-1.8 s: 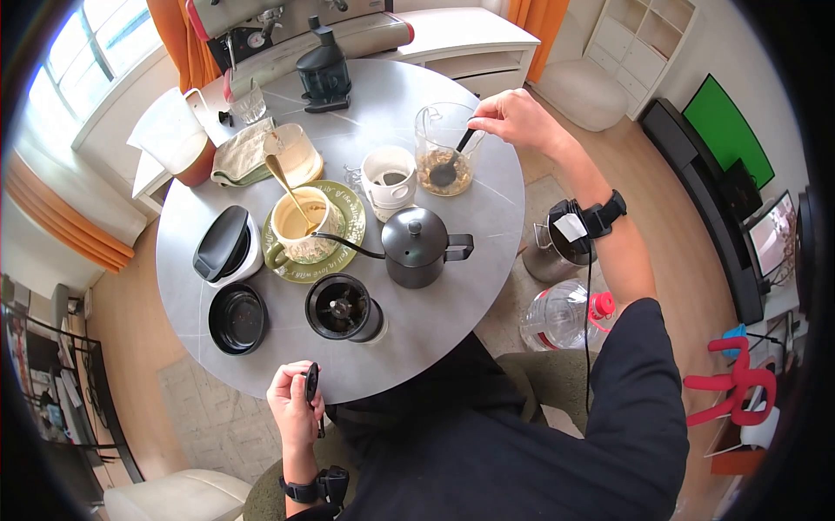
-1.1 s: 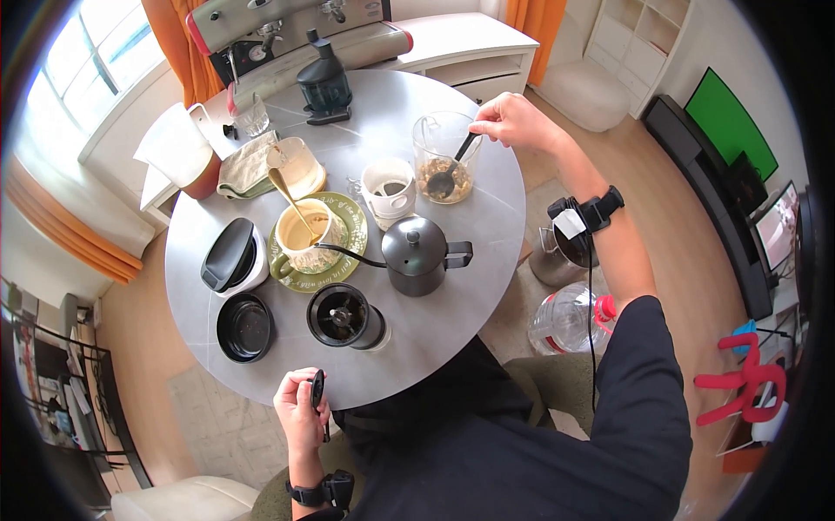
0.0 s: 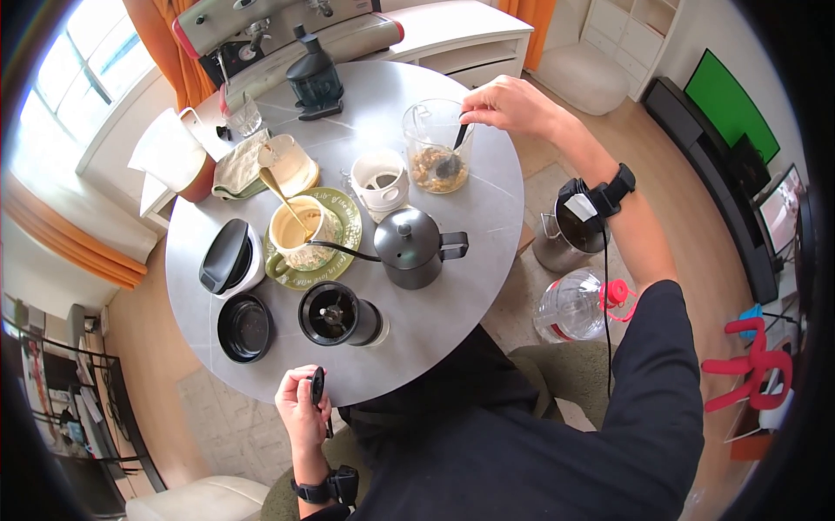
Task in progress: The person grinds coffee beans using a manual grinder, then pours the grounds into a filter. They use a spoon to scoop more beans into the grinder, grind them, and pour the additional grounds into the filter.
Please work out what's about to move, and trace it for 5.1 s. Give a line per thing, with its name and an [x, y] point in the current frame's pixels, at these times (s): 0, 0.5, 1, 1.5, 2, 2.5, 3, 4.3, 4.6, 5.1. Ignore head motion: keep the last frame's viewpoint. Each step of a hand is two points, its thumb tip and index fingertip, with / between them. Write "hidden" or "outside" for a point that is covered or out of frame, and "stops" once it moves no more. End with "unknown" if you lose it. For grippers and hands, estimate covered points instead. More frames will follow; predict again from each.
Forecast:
black long-handled spoon: [454, 152] [454, 152] [449, 131] [414, 151] [361, 256] [390, 161] [350, 275] [435, 155] stops
spoonful of pale coffee beans: hidden hidden hidden [375, 191] [317, 284] [329, 312] [329, 312] [322, 306] [325, 306] [332, 305]
left hand: [297, 374]/[311, 376] [302, 376]/[311, 375] [301, 376]/[311, 376] [307, 377]/[314, 376] [308, 379]/[314, 379] [309, 380]/[315, 378] [308, 377]/[318, 379] [311, 381]/[316, 378] stops
right hand: [464, 119]/[469, 114] [471, 106]/[479, 114] [481, 91]/[491, 107] [474, 84]/[483, 113] [409, 221]/[423, 220] [474, 156]/[488, 146] [384, 266]/[370, 240] [329, 305]/[315, 300] [338, 305]/[314, 308] [320, 297]/[308, 295]

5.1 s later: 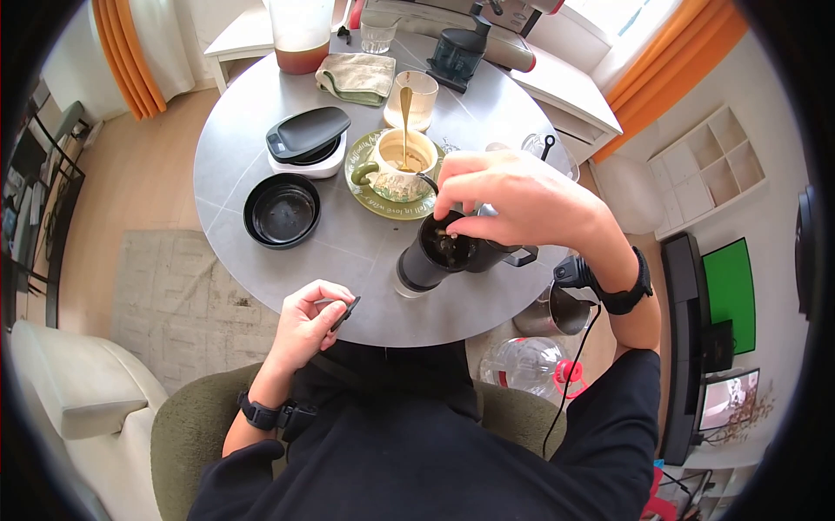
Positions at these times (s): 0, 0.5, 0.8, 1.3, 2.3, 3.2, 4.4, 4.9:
black manual coffee grinder body: [433, 254] [433, 254] [436, 260] [437, 262] [422, 265] [412, 260] [415, 262] [413, 254]
grinder lid with crank handle: [346, 314] [385, 258] [435, 233] [433, 231] [426, 239] [463, 233] [438, 209] [507, 263]
left hand: [342, 303]/[345, 302] [407, 273]/[392, 235] [476, 253]/[464, 219] [461, 261]/[455, 226] [421, 206]/[427, 152] [545, 232]/[552, 193] [493, 161]/[484, 130] [544, 381]/[583, 312]
right hand: [456, 225]/[449, 216] [456, 277]/[493, 192] [411, 278]/[452, 221] [413, 278]/[451, 222] [404, 290]/[433, 222] [394, 278]/[435, 231] [400, 284]/[436, 229] [400, 282]/[438, 223]

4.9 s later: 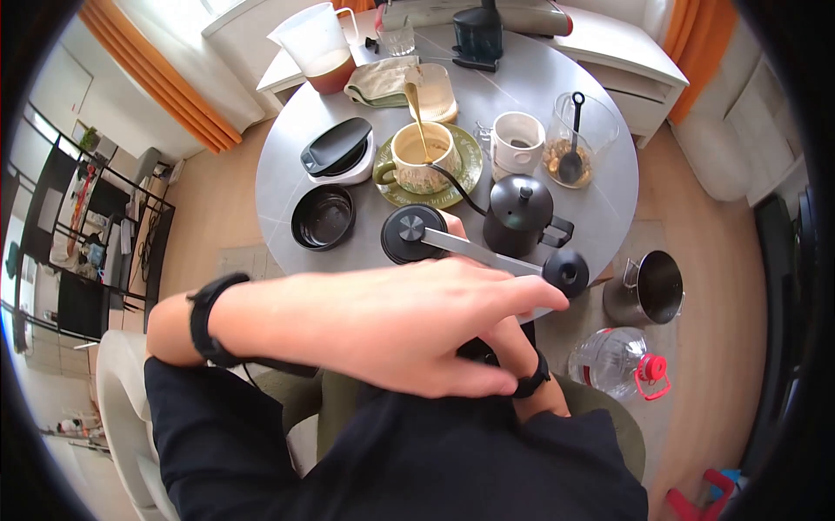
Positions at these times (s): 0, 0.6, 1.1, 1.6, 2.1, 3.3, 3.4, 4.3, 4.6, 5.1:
grinder lid with crank handle: [450, 244] [439, 243] [390, 264] [350, 205] [578, 284] [567, 259] [454, 252] [394, 197] [570, 227] [363, 254]
left hand: [503, 388]/[572, 302] [548, 344]/[561, 286] [341, 397]/[370, 369] [319, 177]/[329, 145] [545, 303]/[569, 276] [554, 267]/[586, 252] [508, 378]/[551, 361] [409, 125]/[410, 101] [557, 258]/[578, 215] [281, 344]/[318, 318]
right hand: [398, 272]/[427, 210] [398, 271]/[423, 213] [405, 273]/[432, 213] [412, 273]/[431, 212] [414, 274]/[431, 213] [419, 283]/[437, 226] [416, 280]/[432, 221] [412, 277]/[433, 219] stops

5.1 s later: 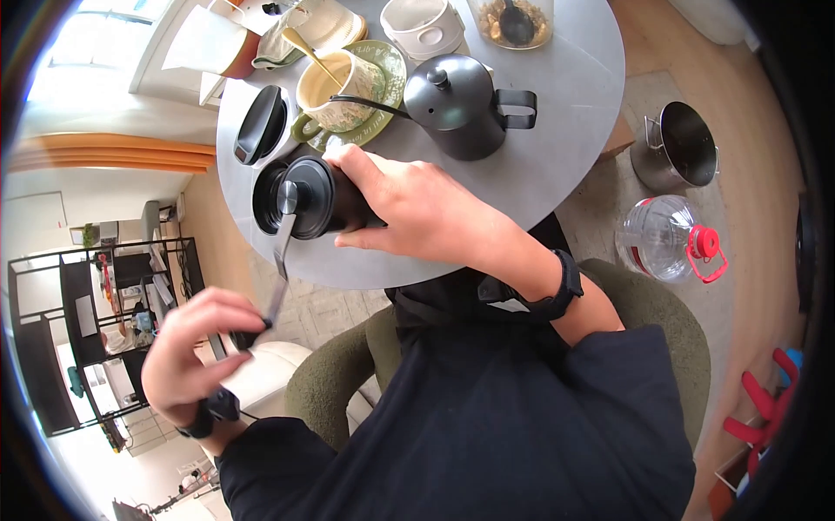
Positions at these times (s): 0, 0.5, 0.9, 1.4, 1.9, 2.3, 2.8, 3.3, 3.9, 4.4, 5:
black manual coffee grinder body: [339, 202] [337, 204] [321, 182] [343, 198] stops
grinder lid with crank handle: [283, 237] [290, 165] [284, 196] [272, 204] [323, 174] [294, 242] [310, 144] [290, 250] [302, 149] [296, 238] [282, 175]
left hand: [243, 360]/[257, 326] [270, 67]/[278, 41] [471, 316]/[514, 269] [208, 217]/[220, 206] [472, 93]/[475, 46] [284, 404]/[292, 372] [306, 36]/[315, 27] [322, 427]/[330, 410] [272, 62]/[280, 53] [389, 420]/[441, 376] [217, 144]/[219, 120]

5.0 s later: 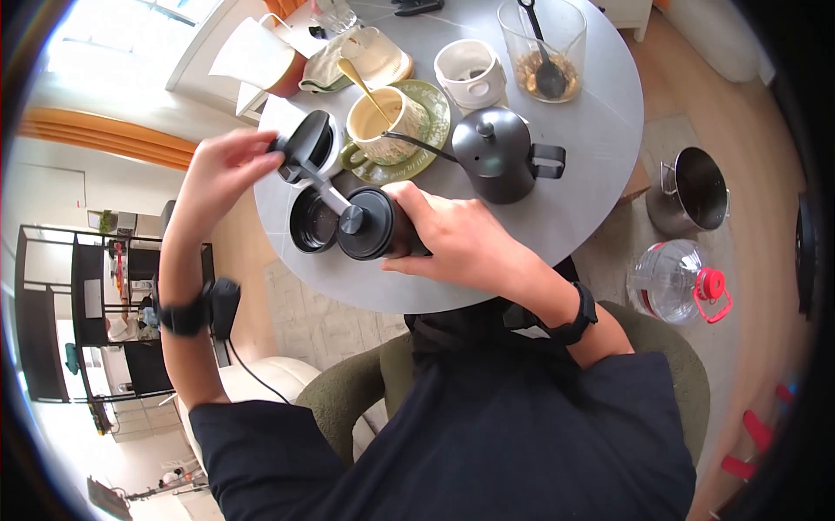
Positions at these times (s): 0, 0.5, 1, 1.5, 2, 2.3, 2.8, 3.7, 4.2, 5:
black manual coffee grinder body: [391, 229] [381, 211] [392, 227] [389, 230] [390, 228] [390, 230] [387, 231] [392, 226] [392, 226] [400, 224]
grinder lid with crank handle: [333, 198] [354, 228] [325, 231] [388, 188] [356, 260] [325, 240] [370, 179] [330, 230] [380, 180] [342, 234]
left hand: [276, 159]/[277, 136] [508, 342]/[554, 303] [260, 268]/[264, 231] [488, 89]/[500, 70] [332, 417]/[364, 400] [260, 295]/[260, 252] [401, 80]/[400, 50] [270, 281]/[263, 245] [436, 82]/[427, 57] [263, 323]/[280, 268]

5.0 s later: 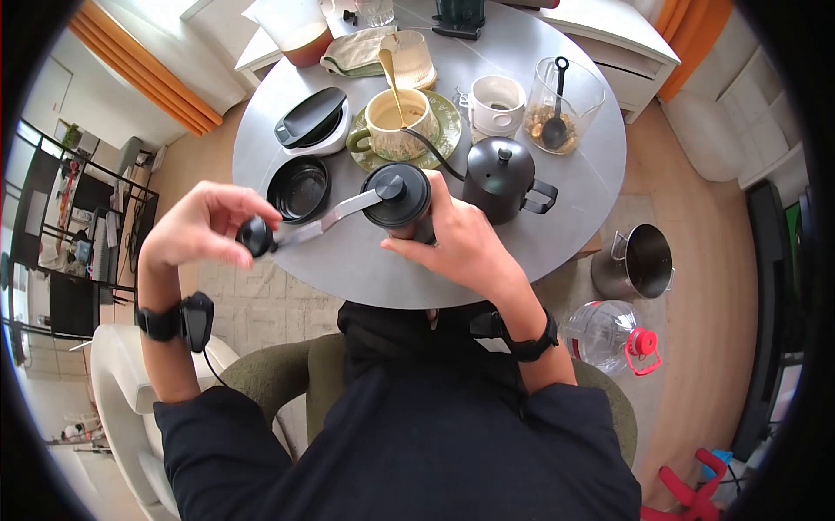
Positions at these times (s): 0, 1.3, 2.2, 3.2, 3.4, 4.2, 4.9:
grinder lid with crank handle: [355, 203] [362, 211] [386, 226] [395, 219] [397, 217] [406, 165] [354, 214]
left hand: [248, 271]/[275, 220] [267, 307]/[275, 263] [365, 404]/[406, 387] [543, 195]/[541, 160] [468, 360]/[481, 321] [449, 84]/[451, 65] [253, 310]/[278, 286]
right hand: [387, 243]/[416, 182] [386, 245]/[415, 173] [392, 246]/[416, 178] [395, 248]/[415, 229] [380, 250]/[400, 183] stops

